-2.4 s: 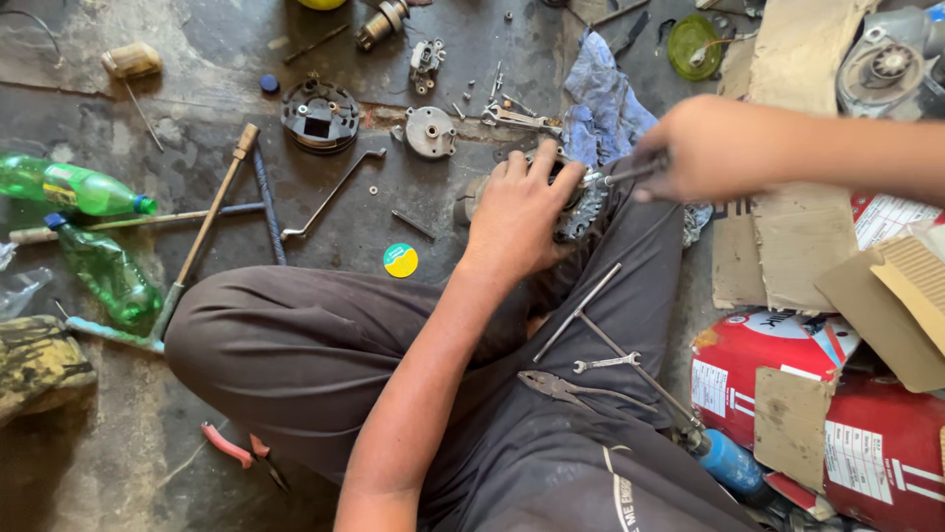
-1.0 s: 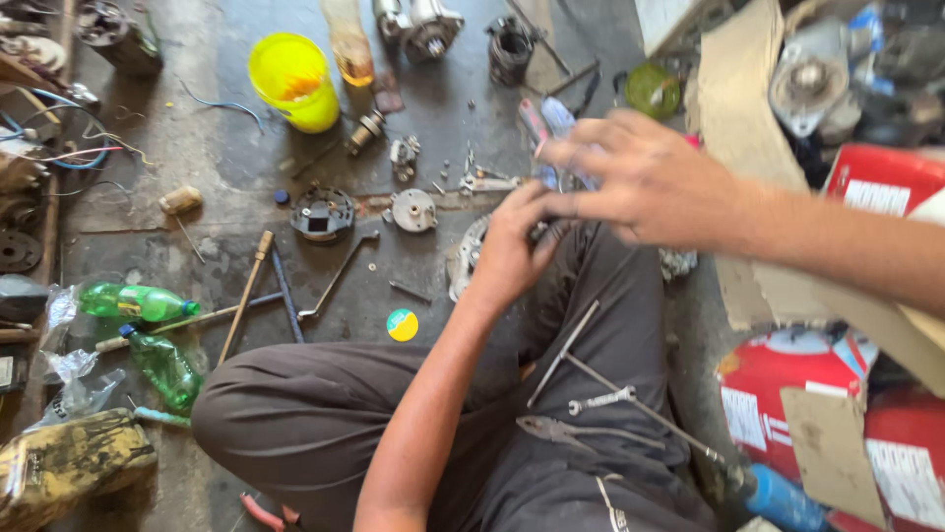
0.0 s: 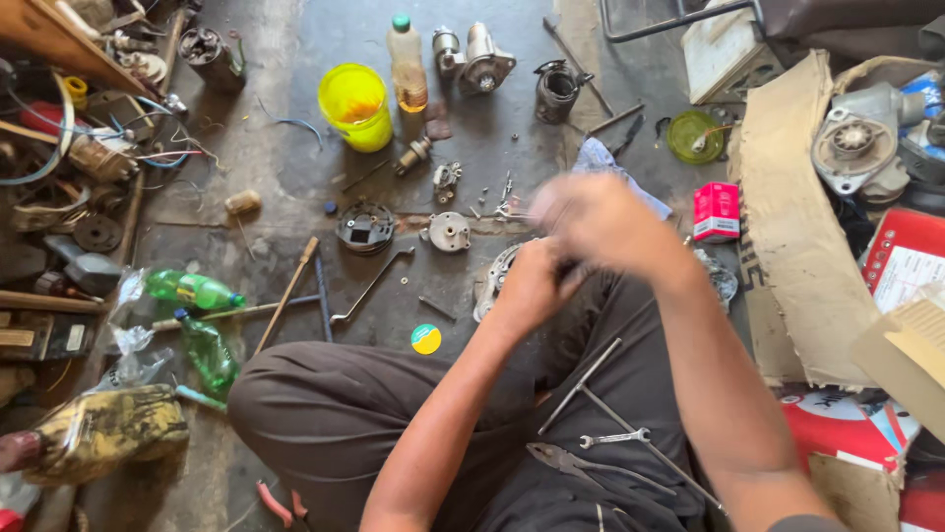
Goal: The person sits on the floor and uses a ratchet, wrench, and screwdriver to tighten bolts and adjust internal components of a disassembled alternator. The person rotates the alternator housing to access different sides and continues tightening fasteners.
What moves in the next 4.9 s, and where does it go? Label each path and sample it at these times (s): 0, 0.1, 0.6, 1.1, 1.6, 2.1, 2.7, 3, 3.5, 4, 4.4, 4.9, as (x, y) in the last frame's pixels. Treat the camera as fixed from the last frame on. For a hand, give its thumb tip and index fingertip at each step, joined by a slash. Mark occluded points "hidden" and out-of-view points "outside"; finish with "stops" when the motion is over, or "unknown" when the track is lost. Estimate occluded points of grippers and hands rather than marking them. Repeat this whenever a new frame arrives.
silver alternator: (509, 281) (502, 284) (499, 287) (505, 281) (504, 288) (504, 287) (508, 288) (507, 286) (508, 286) (511, 284) (558, 300) (545, 290)
gray-handled ratchet with socket extension: (543, 219) (530, 301) (563, 186) (570, 277) (591, 290) (603, 298) (634, 298) (633, 252) (643, 251) (642, 259) stops
left hand: (595, 265)/(595, 246) (584, 265)/(587, 246) (591, 267)/(587, 250) (584, 279)/(599, 249) (584, 271)/(580, 228) (602, 264)/(601, 235) (620, 269)/(618, 247) (621, 265)/(619, 246) (617, 268)/(616, 248) (625, 274)/(628, 257) (606, 281)/(592, 233) (529, 292)/(520, 266)
right hand: (541, 209)/(537, 208) (533, 299)/(532, 275) (562, 177)/(556, 172) (584, 292)/(561, 257) (586, 297)/(577, 269) (604, 300)/(594, 276) (632, 260)/(644, 232) (641, 267)/(626, 225) (619, 267)/(628, 234) (621, 276)/(624, 240) (614, 264)/(658, 250) (641, 273)/(632, 247)

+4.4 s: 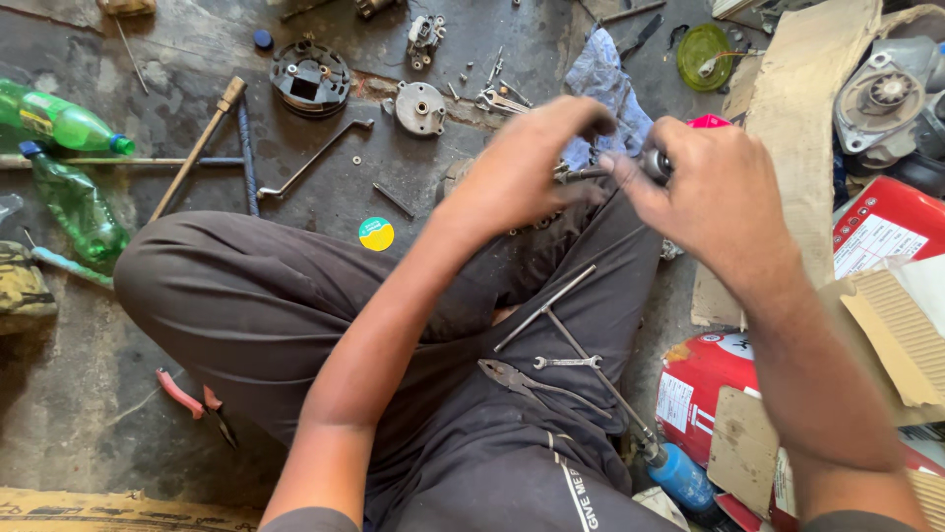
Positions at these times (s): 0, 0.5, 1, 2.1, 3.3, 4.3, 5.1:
silver alternator: (539, 199) (526, 185) (529, 184) (519, 189) hidden (488, 191) (495, 199)
gray-handled ratchet with socket extension: (650, 167) (644, 171) (629, 167) (651, 161) (656, 236) (559, 404) (580, 411)
left hand: (598, 184)/(598, 122) (505, 186)/(499, 152) (498, 180)/(498, 170) (493, 173)/(472, 191) (549, 190)/(560, 171) (483, 66)/(448, 64) (401, 148)/(391, 109)
right hand: (609, 167)/(661, 158) (638, 182)/(635, 150) (628, 187)/(630, 158) (615, 199)/(632, 155) (634, 248)/(659, 232) (526, 381)/(529, 353) (527, 254)/(501, 179)

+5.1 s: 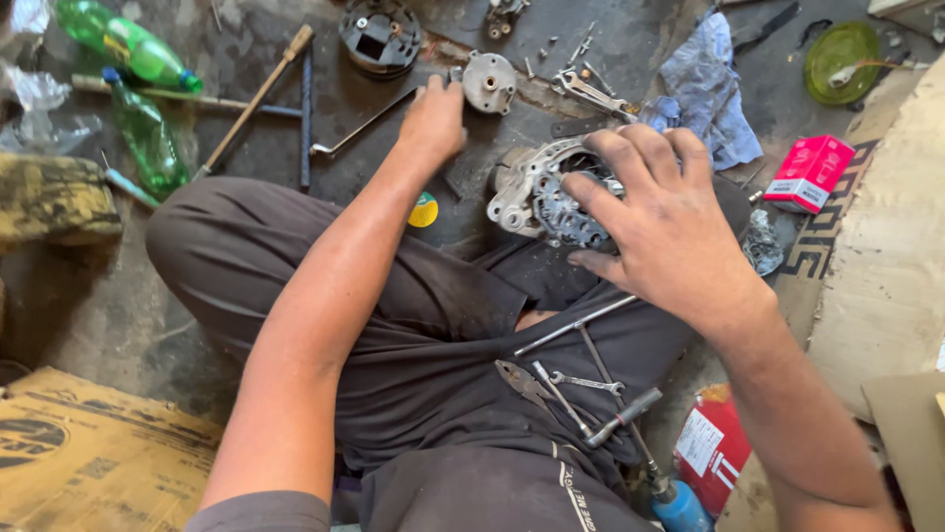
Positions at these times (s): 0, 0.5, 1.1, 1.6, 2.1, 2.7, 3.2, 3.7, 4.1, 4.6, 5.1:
silver alternator: (561, 195) (573, 201) (581, 200) (581, 195) (580, 194) (586, 189) (585, 198) (571, 204) (576, 178) (553, 208) (560, 165)
left hand: (473, 117)/(470, 72) (554, 253)/(561, 145) (568, 248)/(574, 141) (572, 245)/(560, 133) (566, 249)/(570, 139) (569, 250)/(573, 130) (581, 255)/(567, 125) (566, 258)/(555, 136) (584, 224)/(552, 136) (515, 205)/(534, 177) (536, 277)/(530, 111)
right hand: (583, 262)/(571, 179) (589, 256)/(580, 179) (601, 248)/(595, 172) (574, 248)/(587, 146) (576, 230)/(581, 161) (583, 222)/(586, 157) (605, 259)/(654, 187) (595, 260)/(636, 182) (621, 197)/(655, 146) (618, 216)/(650, 157) (704, 372)/(708, 357)

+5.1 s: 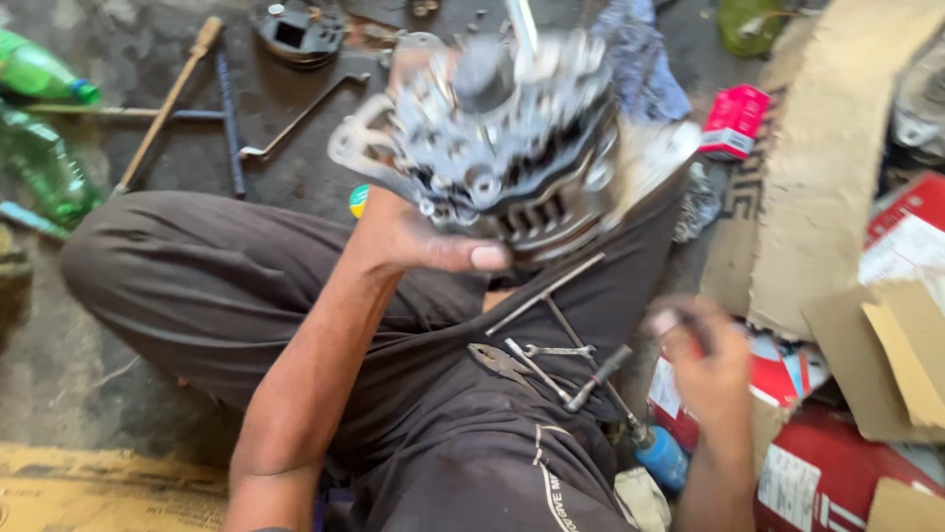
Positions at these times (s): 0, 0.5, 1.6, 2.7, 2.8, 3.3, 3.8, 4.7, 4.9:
silver alternator: (502, 140) (563, 109) (539, 143) (593, 182) (599, 190) (609, 191) (583, 147) (660, 239) (690, 278)
dark metal pliers: (512, 371) (512, 371) (593, 333) (817, 303) (754, 232) (727, 259) outside (701, 80) (644, 89)
left hand: (494, 257)/(465, 87) (568, 210)/(507, 41) (566, 249)/(473, 69) (603, 281)/(537, 100) (601, 286)/(540, 105) (610, 275)/(554, 97) (596, 245)/(533, 70) (624, 306)/(649, 129) (644, 321)/(692, 155)
right hand: (662, 324)/(663, 310) (605, 395)/(625, 349) (580, 383)/(573, 324) (759, 338)/(744, 314) (715, 320)/(709, 293) (702, 308)/(697, 296) (855, 364)/(812, 337) (723, 162)/(677, 141) (722, 203)/(683, 177)

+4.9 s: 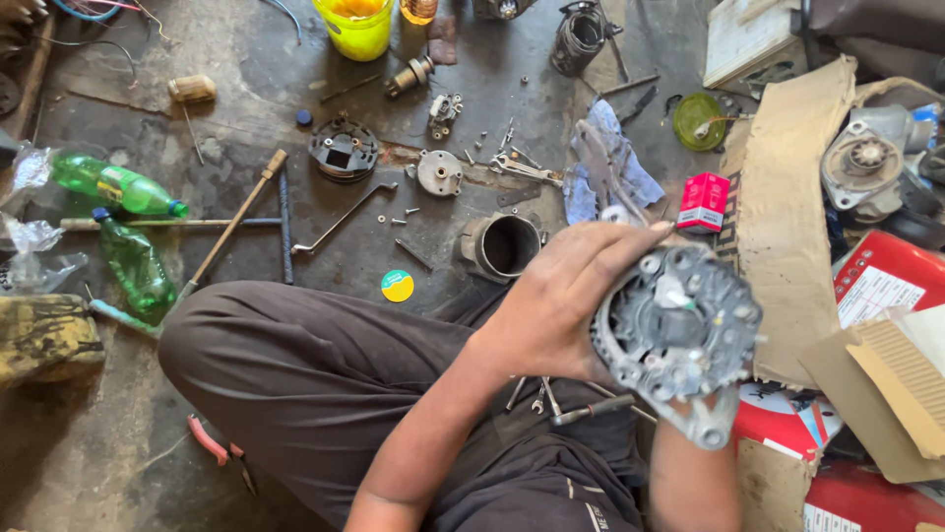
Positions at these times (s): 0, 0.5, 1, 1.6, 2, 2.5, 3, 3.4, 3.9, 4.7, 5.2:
silver alternator: (676, 328) (566, 255) (518, 243) (551, 241) (549, 238) (553, 235) (550, 232) (571, 235) (569, 232) (539, 253) (515, 248)
dark metal pliers: (613, 185) (875, 275) (699, 364) (611, 357) (670, 345) (614, 356) (751, 363) (602, 354) (588, 355) (514, 428) (514, 428)
left hand: (642, 367)/(649, 227) (615, 314)/(498, 200) (582, 295)/(436, 200) (582, 293)/(469, 200) (589, 295)/(483, 198) (589, 291)/(481, 191) (586, 287)/(478, 194) (590, 280)/(499, 194) (583, 281)/(502, 190) (536, 310)/(524, 192) (504, 302)/(516, 188)
right hand: (695, 267)/(659, 249) (825, 296)/(801, 259) (627, 401)/(614, 375) (620, 395)/(601, 387) (628, 393)/(607, 389) (623, 381)/(600, 385) (634, 411)/(613, 400) (612, 387)/(585, 396) (594, 391)/(578, 406) (550, 332)/(581, 230) (503, 291)/(554, 213)

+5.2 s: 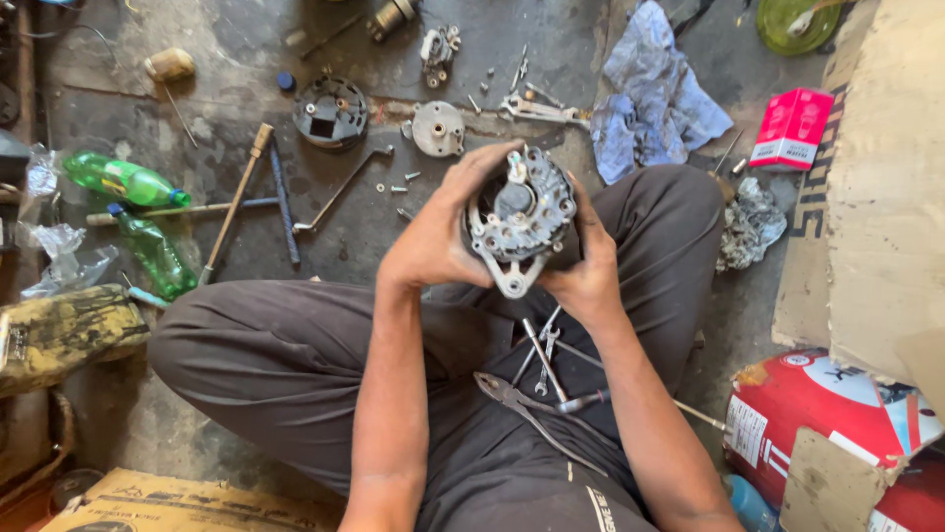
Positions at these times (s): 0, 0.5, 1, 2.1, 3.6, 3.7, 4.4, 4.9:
silver alternator: (520, 214) (532, 223) (531, 212) (538, 212) (538, 214) (539, 214) (540, 223) (540, 226)
small silver open-end wrench: (546, 361) (546, 361) (546, 361) (622, 326) (568, 302) (570, 301) (586, 304) (561, 307)
left hand: (506, 280)/(514, 143) (504, 278)/(534, 152) (499, 255)/(494, 169) (544, 290)/(519, 171) (540, 294)/(515, 184) (540, 293)/(515, 183) (524, 296)/(512, 195) (525, 297)/(513, 195)
right hand: (512, 262)/(570, 167) (578, 286)/(601, 228) (597, 430)/(602, 406) (643, 322)/(655, 322) (578, 307)/(579, 276) (581, 306)/(580, 278) (606, 302)/(594, 278) (575, 311)/(569, 284)

